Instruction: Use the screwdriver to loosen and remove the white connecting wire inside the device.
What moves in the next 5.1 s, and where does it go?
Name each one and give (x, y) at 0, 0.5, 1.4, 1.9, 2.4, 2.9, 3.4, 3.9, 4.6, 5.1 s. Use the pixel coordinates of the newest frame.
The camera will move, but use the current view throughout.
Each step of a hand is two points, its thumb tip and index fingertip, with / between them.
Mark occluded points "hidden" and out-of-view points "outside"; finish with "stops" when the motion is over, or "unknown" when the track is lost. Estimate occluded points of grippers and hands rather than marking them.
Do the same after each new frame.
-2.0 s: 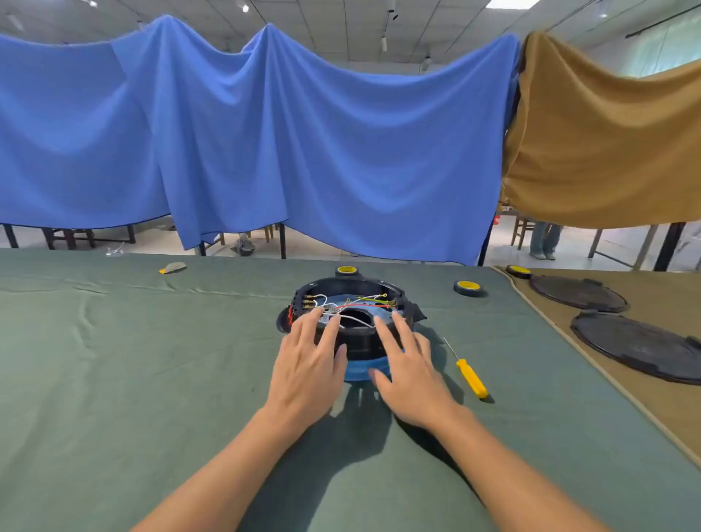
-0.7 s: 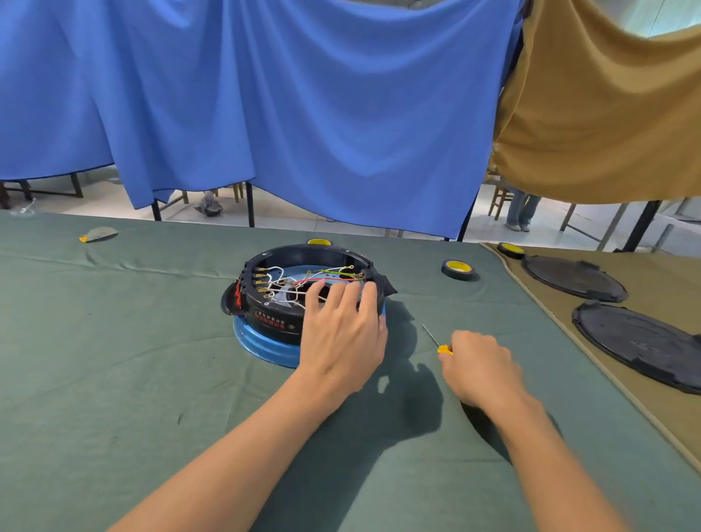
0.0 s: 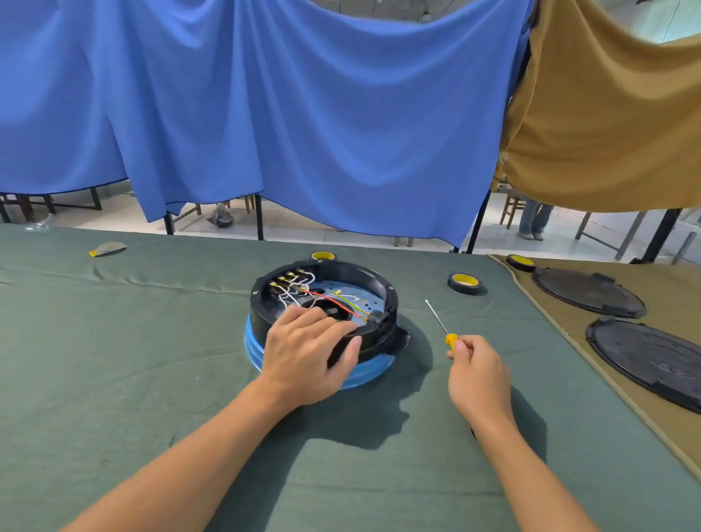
round black and blue device: (323, 321) (322, 315) (327, 313) (334, 324) (337, 337) stops
yellow-handled screwdriver: (450, 338) (395, 261) (376, 263) (381, 239) (398, 236) (385, 242) (381, 241) (384, 233) (376, 228) (383, 250)
left hand: (355, 328)/(350, 324) (365, 307)/(356, 301) (320, 278)/(279, 265) (360, 286)/(349, 263) (362, 277)/(343, 270) (359, 286)/(350, 256) stops
right hand: (463, 341)/(451, 344) (395, 271)/(395, 282) (380, 277)/(380, 284) (375, 247)/(386, 255) (405, 234)/(409, 247) (386, 238)/(393, 257) (384, 234)/(392, 258) (389, 230)/(395, 234) (381, 226)/(386, 236) (382, 240)/(386, 267)

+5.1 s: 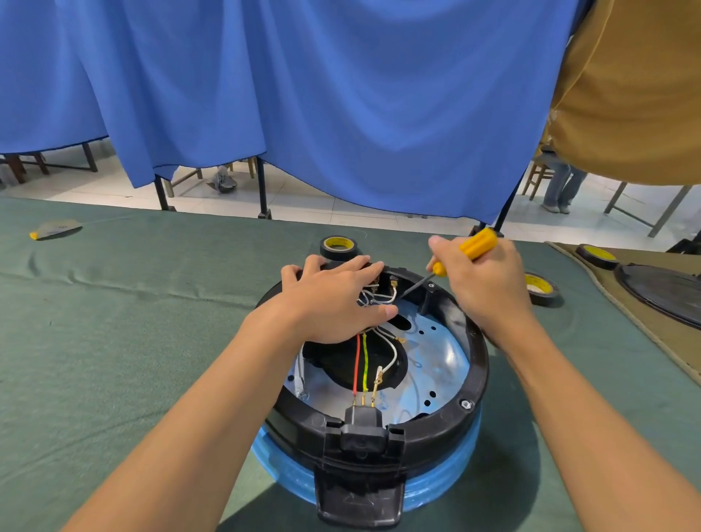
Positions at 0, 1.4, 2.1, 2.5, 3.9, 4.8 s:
yellow-handled screwdriver: (451, 260) (464, 256) (461, 255) (455, 242) (451, 229) (449, 240)
right hand: (437, 235)/(439, 275) (458, 239)/(444, 264) (455, 235)/(444, 265) (445, 228)/(447, 248) (440, 214)/(443, 244) (441, 223)/(445, 262)

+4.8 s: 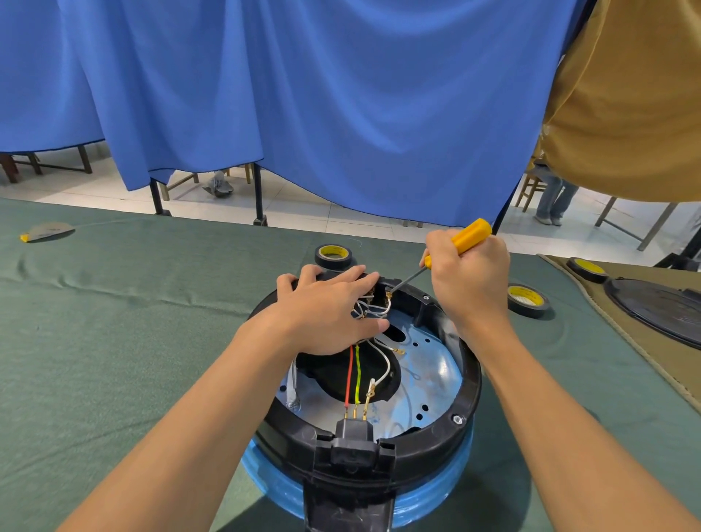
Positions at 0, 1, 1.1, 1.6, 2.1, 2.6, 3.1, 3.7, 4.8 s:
round black and blue device: (359, 399) (360, 396) (357, 397) (352, 418) stops
yellow-handled screwdriver: (442, 252) (447, 261) (452, 271) (464, 286) (474, 284) (473, 298) (477, 292) (477, 291) (461, 246)
left hand: (389, 315)/(382, 264) (388, 318)/(383, 266) (387, 321)/(383, 268) (419, 285)/(413, 300) (411, 289)/(412, 293) (413, 290)/(416, 294) stops
right hand: (435, 235)/(437, 274) (433, 247)/(439, 275) (428, 265)/(428, 279) (454, 265)/(463, 305) (460, 264)/(459, 300) (467, 278)/(467, 320) (474, 269)/(464, 308) (469, 271)/(467, 310) (441, 238)/(467, 250)

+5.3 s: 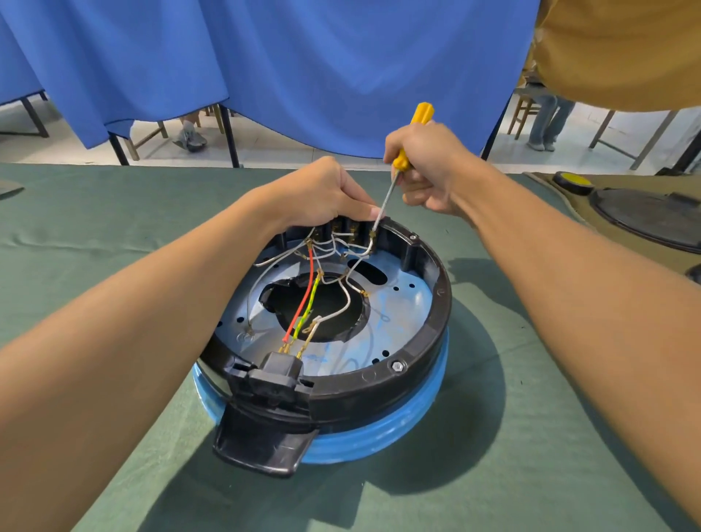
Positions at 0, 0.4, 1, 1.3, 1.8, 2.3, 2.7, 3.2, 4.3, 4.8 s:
yellow-handled screwdriver: (404, 157) (417, 160) (412, 151) (393, 147) (432, 148) (473, 242) (474, 249) (510, 259) (538, 262) (572, 205)
short white connecting wire: (359, 251) (359, 251) (359, 251) (359, 251) (359, 251) (359, 251) hidden hidden (489, 282) (486, 286)
left hand: (383, 211)/(385, 213) (381, 208)/(382, 214) (381, 210)/(383, 215) (385, 211)/(384, 217) (383, 210)/(382, 218) (383, 183)/(360, 186) (370, 269)/(349, 254) (380, 251)/(373, 256) (420, 229)/(406, 223) (359, 215)/(358, 218)
right hand: (391, 163)/(415, 152) (402, 149)/(428, 176) (394, 147)/(421, 151) (378, 145)/(409, 137) (407, 140)/(436, 150) (450, 220)/(449, 228) (445, 228)/(450, 222) (492, 223)/(480, 229) (508, 273)/(521, 262) (634, 128)/(525, 189)

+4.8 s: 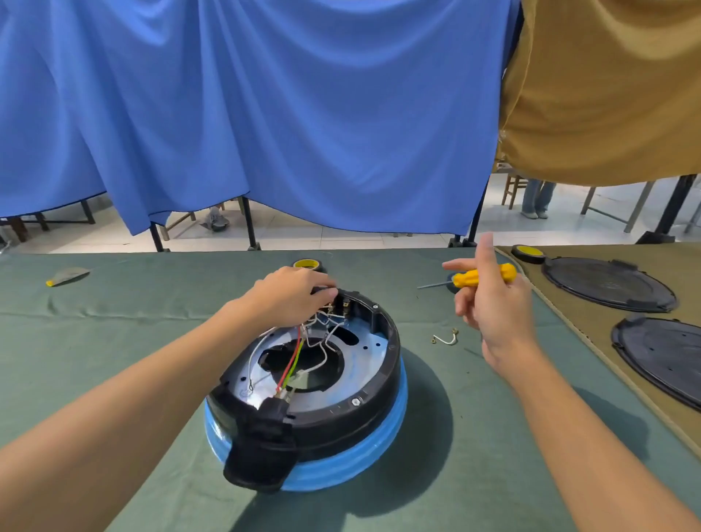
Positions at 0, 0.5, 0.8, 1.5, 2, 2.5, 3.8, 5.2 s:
round black and blue device: (307, 384) (308, 410) (309, 405) (313, 404) (313, 411) (313, 409) (312, 414) (310, 413)
yellow-handled screwdriver: (470, 279) (376, 283) (370, 283) (363, 279) (360, 265) (370, 289) (357, 266) (379, 287)
left hand: (337, 287)/(339, 290) (318, 303)/(328, 301) (314, 304)/(330, 304) stops
right hand: (492, 232)/(442, 268) (361, 275)/(362, 289) (356, 272)/(369, 294) (346, 269)/(363, 294) (351, 262)/(369, 259) (348, 277)/(359, 305) (348, 265)/(361, 263) (363, 273)/(367, 296)

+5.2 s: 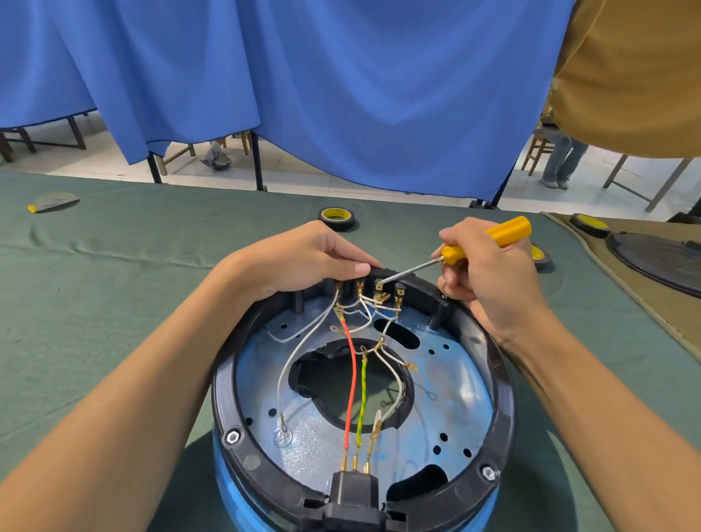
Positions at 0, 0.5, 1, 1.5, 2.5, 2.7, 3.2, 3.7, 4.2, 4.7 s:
round black and blue device: (361, 400) (368, 398) (372, 397) (371, 401) (369, 411) (369, 409) (372, 411) (374, 410) (370, 410) (365, 413)
yellow-handled screwdriver: (459, 251) (451, 244) (432, 246) (421, 228) (376, 292) (368, 303) (372, 302) (374, 312) (396, 266) (415, 239)
left hand: (366, 268)/(384, 269) (367, 270)/(382, 267) (363, 265)/(371, 268) (361, 266)/(369, 267) (348, 265)/(366, 276) (340, 267)/(358, 265) (337, 264)/(354, 263) (337, 262)/(353, 263) (339, 263)/(353, 263) (358, 265)/(364, 258)
right hand: (437, 230)/(444, 262) (428, 218)/(433, 258) (411, 227)/(411, 261) (404, 219)/(423, 232) (345, 314)/(368, 314) (344, 328)/(372, 327) (352, 329)/(354, 321) (349, 340)/(361, 327) (366, 321)/(382, 319) (397, 289)/(430, 274)

